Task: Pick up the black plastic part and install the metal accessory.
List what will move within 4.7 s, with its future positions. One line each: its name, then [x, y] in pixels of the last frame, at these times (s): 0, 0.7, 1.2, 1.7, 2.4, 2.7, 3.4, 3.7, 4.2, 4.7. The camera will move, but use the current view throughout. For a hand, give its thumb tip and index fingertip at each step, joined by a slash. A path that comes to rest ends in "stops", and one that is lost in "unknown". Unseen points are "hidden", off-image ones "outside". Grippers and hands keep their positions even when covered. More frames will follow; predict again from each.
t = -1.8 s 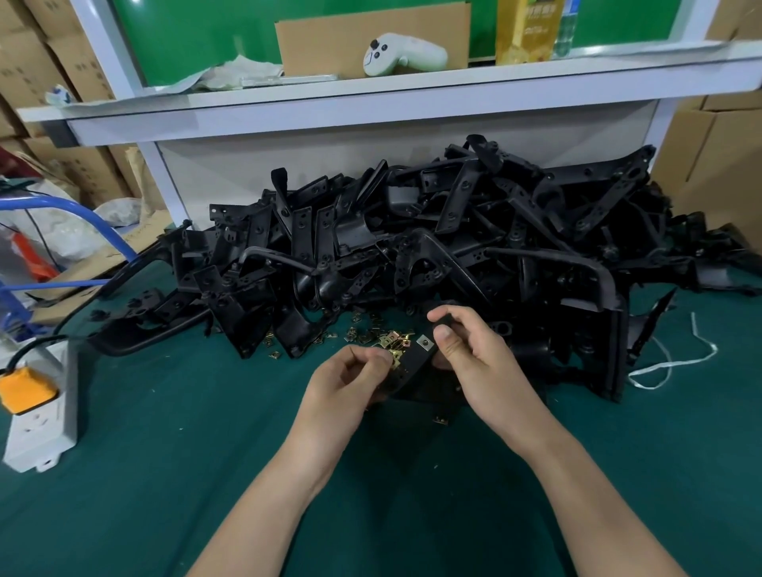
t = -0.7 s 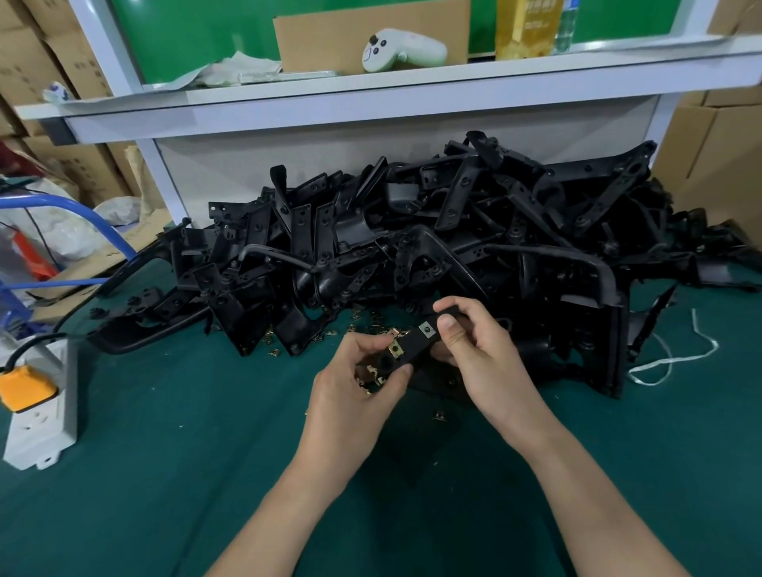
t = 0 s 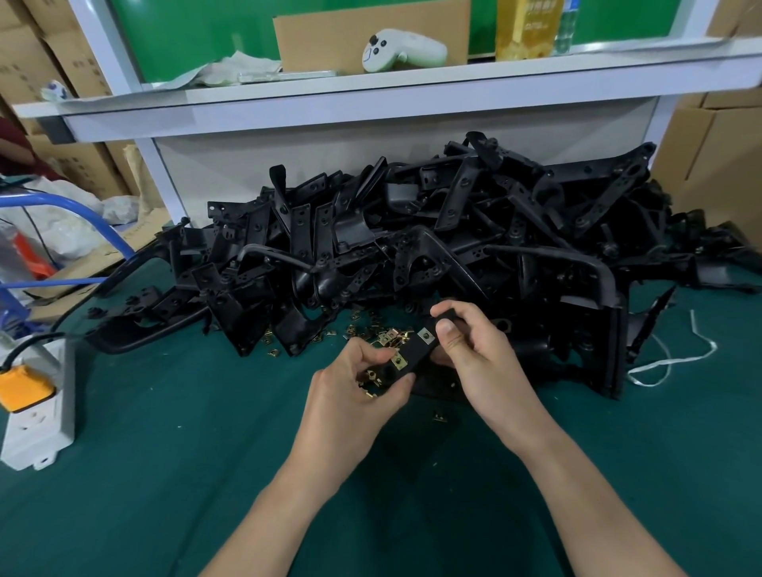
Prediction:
black plastic bracket: [420, 360] [410, 359] [417, 340] [419, 349] [406, 355] [406, 345] [410, 348] [405, 359] [410, 377] [418, 386]
brass clip nut: [399, 360] [395, 340] [395, 336] [391, 337] [386, 337] [388, 346] [390, 352] [386, 365] [391, 373] [404, 392]
left hand: [412, 379]/[394, 366] [403, 363]/[395, 344] [404, 375]/[396, 344] [404, 376]/[394, 350] [395, 360]/[384, 333] [398, 367]/[388, 345] [398, 368]/[392, 354] [386, 357]/[398, 380] [388, 356]/[401, 383] [393, 368]/[410, 392]
right hand: [438, 318]/[425, 310] [413, 331]/[405, 317] [391, 350]/[400, 312] [395, 349]/[408, 307] [415, 334]/[423, 293] [404, 355]/[417, 322] [410, 358]/[417, 325] [396, 365]/[401, 321] [417, 337]/[413, 345] [422, 342]/[421, 355]

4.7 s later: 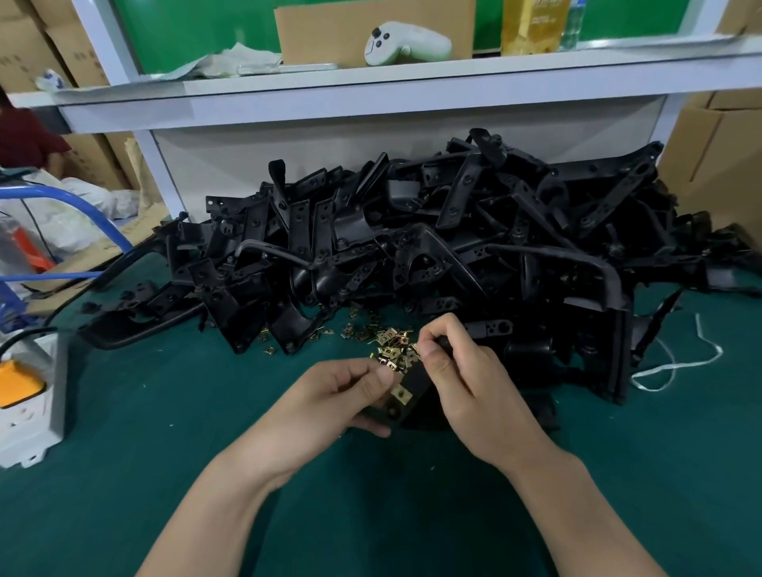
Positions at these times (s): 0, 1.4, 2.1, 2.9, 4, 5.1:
black plastic bracket: [417, 388] [416, 356] [380, 412] [361, 430] [352, 395] [401, 354]
brass clip nut: [401, 394] [396, 348] [400, 391] [404, 438] hidden [377, 338]
left hand: [391, 369]/[408, 394] [411, 367]/[399, 341] [379, 358]/[406, 341] [373, 371]/[406, 362] [348, 339]/[376, 323] [380, 348]/[381, 326]
right hand: [421, 343]/[419, 356] [441, 323]/[431, 327] [393, 362]/[379, 376] [391, 381]/[371, 400] [367, 374]/[365, 341] [416, 341]/[405, 315]

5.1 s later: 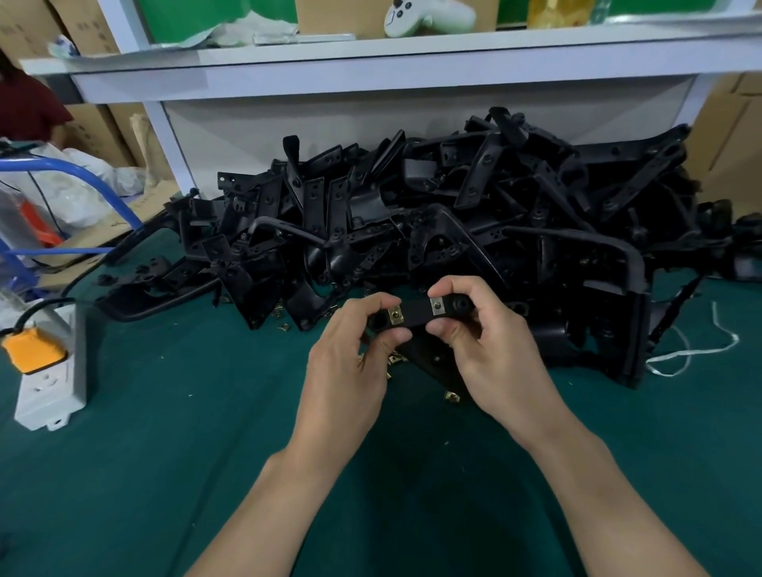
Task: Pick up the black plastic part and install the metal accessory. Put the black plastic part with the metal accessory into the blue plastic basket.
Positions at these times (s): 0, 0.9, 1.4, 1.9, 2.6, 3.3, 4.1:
black plastic bracket: [307, 304] [307, 304] [307, 304] [307, 304] [297, 294] [353, 273] [436, 356]
left hand: [399, 325]/[403, 302] outside outside [414, 392]/[359, 333] [314, 309]/[310, 304] [302, 293]/[342, 323] [380, 338]/[377, 324]

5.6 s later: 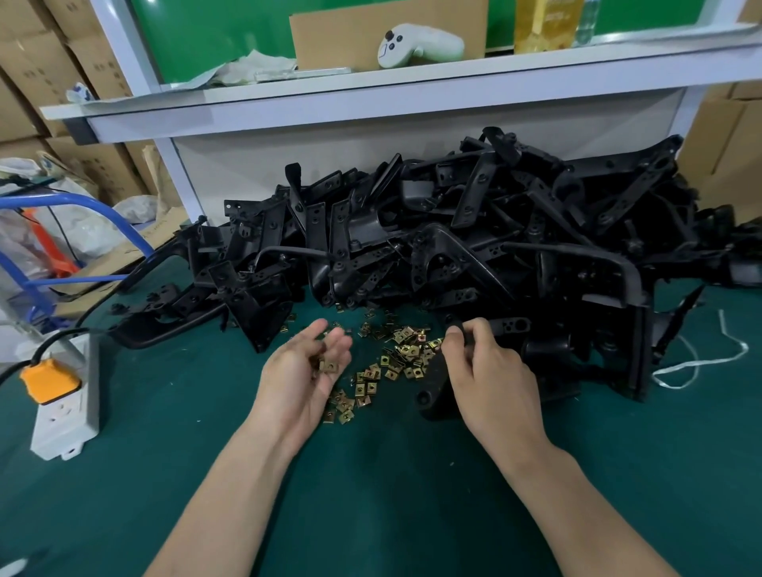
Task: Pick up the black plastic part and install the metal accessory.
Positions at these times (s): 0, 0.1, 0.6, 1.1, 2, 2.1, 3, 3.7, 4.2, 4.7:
black plastic bracket: [441, 381] [441, 381] [438, 384] [426, 394] [428, 388] [428, 388] [428, 389] [428, 389] [430, 390] [425, 385]
brass clip nut: [327, 366] [329, 361] [336, 331] [352, 331] [381, 330] [379, 328] [390, 334] [414, 362] [416, 364] [414, 356]
left hand: [321, 344]/[332, 323] [316, 336]/[328, 317] [349, 326]/[360, 321] [387, 350]/[404, 339] [375, 336]/[387, 327] [374, 334]/[385, 326] [385, 342]/[391, 325] [407, 363]/[420, 349] [408, 365]/[422, 353] [406, 359]/[415, 341]
right hand: [452, 330]/[454, 342] [452, 331]/[454, 343] [446, 334]/[444, 346] [421, 346]/[422, 344] [438, 334]/[425, 333] [436, 333]/[425, 333] [436, 332]/[424, 333] [443, 331]/[421, 334] [444, 332]/[423, 336] [439, 334]/[429, 343]

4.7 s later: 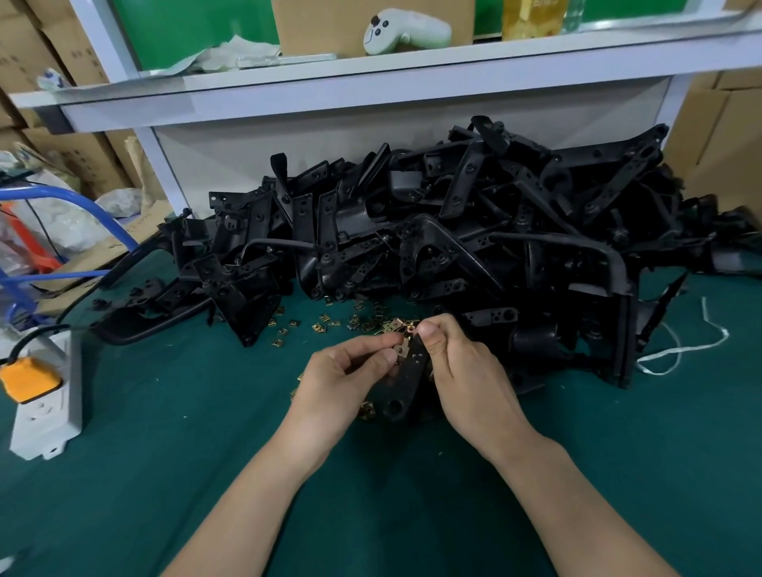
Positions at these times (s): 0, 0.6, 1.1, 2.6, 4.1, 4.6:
black plastic bracket: [412, 376] [404, 376] [404, 374] [403, 374] [399, 349] [398, 348]
brass clip nut: [401, 347] [395, 348] [395, 345] [398, 344] [393, 326] [391, 329]
left hand: [393, 350]/[403, 332] [386, 349]/[397, 332] [383, 348]/[402, 331] [388, 342]/[403, 324] [403, 346]/[387, 304] [401, 359]/[395, 318]
right hand: [426, 325]/[417, 334] [418, 325]/[411, 333] [418, 324]/[408, 332] [420, 323]/[412, 329] [418, 316]/[413, 322] [426, 309]/[405, 332]

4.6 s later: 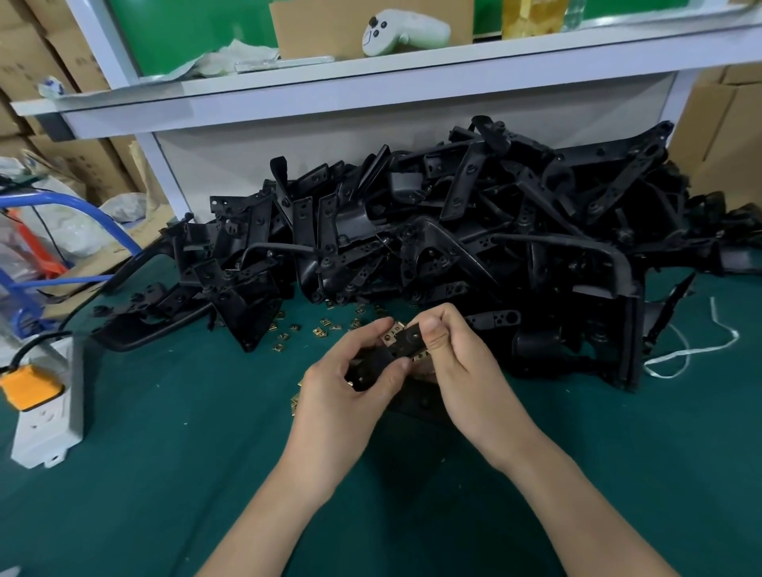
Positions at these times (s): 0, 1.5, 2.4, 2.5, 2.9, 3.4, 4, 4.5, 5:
black plastic bracket: [399, 353] [429, 355] [426, 363] [427, 363] [426, 365] [425, 365] [425, 365] [424, 364] [420, 370]
brass clip nut: [392, 334] [434, 332] [429, 341] [430, 341] [429, 341] [429, 342] [428, 342] [428, 341] [422, 349]
brass clip nut: hidden hidden [337, 327] [336, 326] [335, 330] [340, 323] [343, 322] [327, 323] [354, 337]
left hand: [402, 364]/[395, 323] [387, 402]/[368, 356] [324, 328]/[347, 341] [323, 326]/[344, 339] [324, 323]/[339, 330] [340, 328]/[350, 309] [339, 329]/[353, 309] [328, 327]/[337, 321] [348, 329]/[359, 333]
right hand: [426, 314]/[406, 338] [467, 298]/[448, 323] [461, 303]/[431, 326] [461, 304]/[431, 326] [461, 304]/[430, 328] [461, 305]/[431, 327] [461, 303]/[431, 328] [460, 305]/[431, 328] [448, 310]/[429, 340]

